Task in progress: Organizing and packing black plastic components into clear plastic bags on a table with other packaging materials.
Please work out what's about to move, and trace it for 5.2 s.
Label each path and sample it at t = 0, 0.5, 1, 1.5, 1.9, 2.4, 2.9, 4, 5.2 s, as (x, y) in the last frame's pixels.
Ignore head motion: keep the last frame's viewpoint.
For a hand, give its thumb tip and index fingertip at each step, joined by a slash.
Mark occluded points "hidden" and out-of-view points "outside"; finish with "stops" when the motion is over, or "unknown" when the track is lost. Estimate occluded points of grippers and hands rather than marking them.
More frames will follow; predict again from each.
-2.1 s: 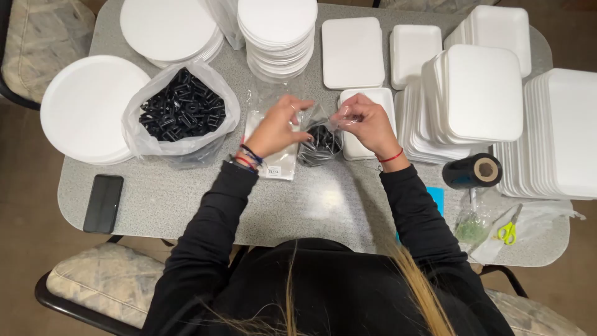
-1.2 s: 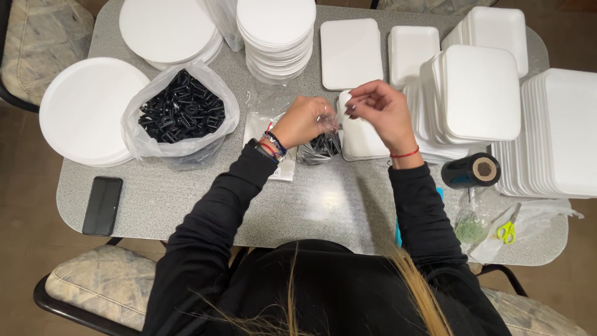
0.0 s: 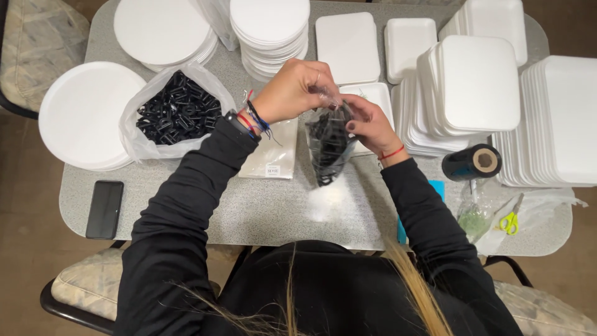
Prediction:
thin green twist tie: hidden hidden hidden hidden hidden hidden hidden (364, 113) (343, 107)
left hand: (334, 101)/(339, 100) (332, 124)/(352, 118) (328, 125)/(324, 123) (299, 130)/(309, 108) (325, 131)/(330, 119) (321, 127)/(327, 121) (324, 127)/(325, 122) stops
right hand: (347, 125)/(335, 100) (324, 142)/(339, 120) (325, 140)/(330, 129) (333, 131)/(332, 128) (336, 130)/(335, 126) (374, 113)/(376, 117) (370, 116)/(370, 124) (364, 113)/(369, 114) (347, 106)/(346, 102)

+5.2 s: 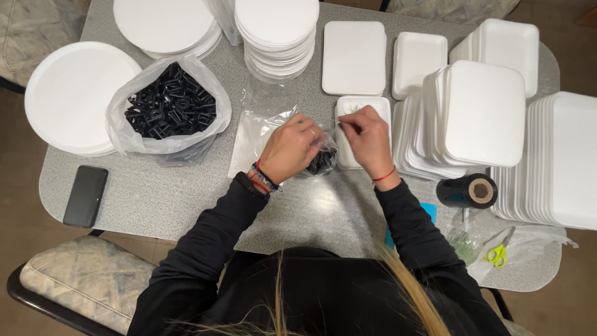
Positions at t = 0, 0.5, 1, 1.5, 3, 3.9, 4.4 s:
thin green twist tie: (338, 123) (325, 135) (324, 139) (320, 140) (318, 137) (322, 136) (325, 132)
right hand: (342, 123)/(341, 119) (328, 137)/(325, 133) (328, 140)/(332, 134) (315, 158)/(332, 136) (323, 144)/(325, 140) (330, 136)/(332, 134) (334, 136)/(334, 127)

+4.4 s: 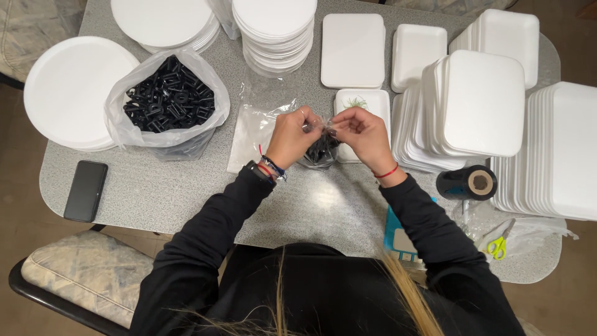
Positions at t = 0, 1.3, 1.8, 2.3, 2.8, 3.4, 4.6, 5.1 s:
left hand: (319, 126)/(314, 125) (321, 126)/(316, 125) (319, 129)/(316, 125) (323, 122)/(315, 116) (321, 122)/(315, 112) (321, 124)/(317, 112) (320, 116)/(309, 103) (320, 116)/(312, 103)
right hand: (335, 131)/(335, 122) (332, 125)/(336, 126) (335, 127)/(334, 133) (343, 130)/(334, 123) (342, 136)/(333, 126) (339, 140)/(336, 131) (345, 118)/(347, 113) (338, 131)/(331, 121)

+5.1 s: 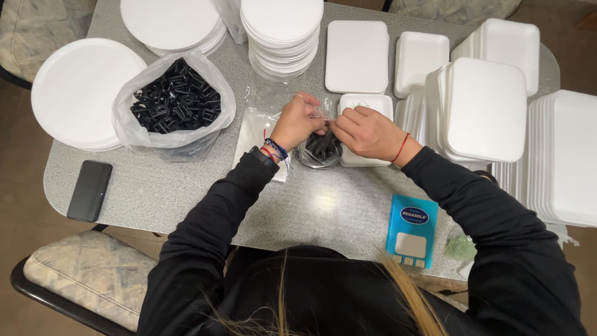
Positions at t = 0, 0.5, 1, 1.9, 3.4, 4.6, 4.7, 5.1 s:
small clear bag of black parts: (320, 147) (325, 139) (340, 128) (365, 148) (315, 102) (257, 82) stops
left hand: (324, 118)/(316, 105) (324, 120)/(314, 106) (326, 122)/(315, 106) (333, 119)/(336, 113) (272, 167)/(261, 142) (261, 145)/(255, 138) (260, 149)/(254, 142) (253, 157)/(254, 145)
right hand: (344, 133)/(337, 123) (337, 129)/(340, 125) (339, 121)/(343, 129) (318, 168)/(334, 122) (315, 128)/(333, 109) (299, 96)/(304, 81) (293, 95)/(299, 75) (280, 101)/(284, 94)

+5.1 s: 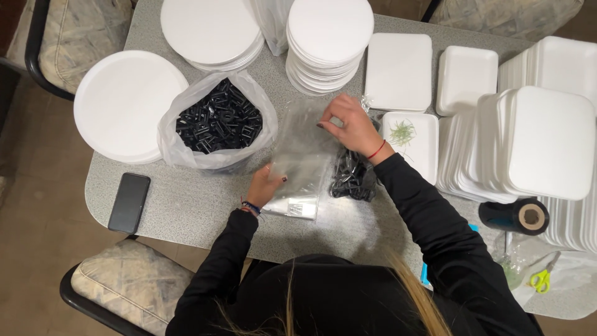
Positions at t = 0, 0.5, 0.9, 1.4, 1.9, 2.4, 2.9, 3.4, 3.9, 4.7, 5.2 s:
pack of clear plastic bags: (299, 175) (303, 181) (300, 189) (301, 196) (301, 200) (303, 206) (302, 208) (305, 208) (305, 206) stops
single empty clear plastic bag: hidden hidden hidden hidden hidden hidden hidden (317, 178) (325, 171) (345, 127) (411, 90)
left hand: (286, 178)/(287, 166) (287, 183)/(291, 172) (286, 183)/(288, 173) (289, 186)/(294, 179) (292, 186)/(295, 184) (294, 188)/(297, 184) (301, 179)/(301, 178) (308, 176)/(311, 172) (306, 170)/(309, 171) (300, 164)/(305, 166) (297, 155)/(297, 160)
right hand: (321, 128)/(325, 121) (318, 133)/(320, 126) (325, 139)/(334, 136) (334, 165)/(320, 166) (313, 175)/(306, 175) (311, 182)/(306, 179) (314, 175)/(311, 173) (318, 167)/(317, 166) (328, 145)/(323, 145) (391, 64)/(383, 64) (525, 57)/(520, 59)

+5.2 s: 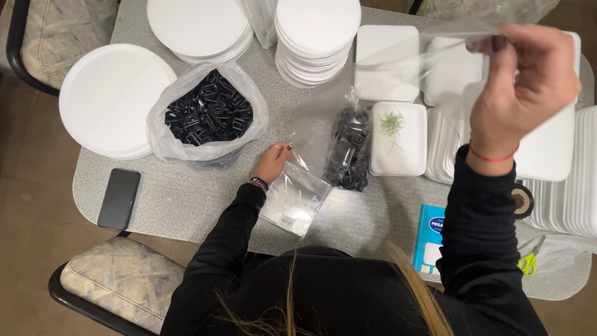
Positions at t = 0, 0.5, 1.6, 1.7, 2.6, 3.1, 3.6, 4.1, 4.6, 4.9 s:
pack of clear plastic bags: (296, 195) (298, 195) (300, 194) (289, 191) (116, 103) (115, 103) (129, 101) stops
single empty clear plastic bag: (401, 75) (390, 115) (363, 142) (364, 140) (365, 158) (358, 160) (362, 168) (377, 182) (378, 176) (402, 115)
large white bag of black parts: (209, 114) (209, 114) (209, 114) (209, 114) (209, 114) (209, 114) (220, 112) (277, 114) (296, 111) (296, 111)
left hand: (290, 148)/(290, 153) (282, 194)/(269, 184) (277, 195)/(286, 182) (269, 191)/(275, 173) (92, 98)/(78, 84) (112, 98)/(89, 79) (157, 100)/(174, 98) (226, 99)/(235, 93) (316, 119)/(316, 97) (411, 203)/(421, 191)
right hand: (509, 39)/(503, 40) (463, 96)/(467, 98) (422, 142)/(424, 134) (423, 141)/(423, 134) (408, 155)/(408, 145) (406, 157)/(406, 147) (414, 164)/(412, 155) (433, 171)/(431, 162) (444, 142)/(437, 133) (458, 75)/(448, 63)

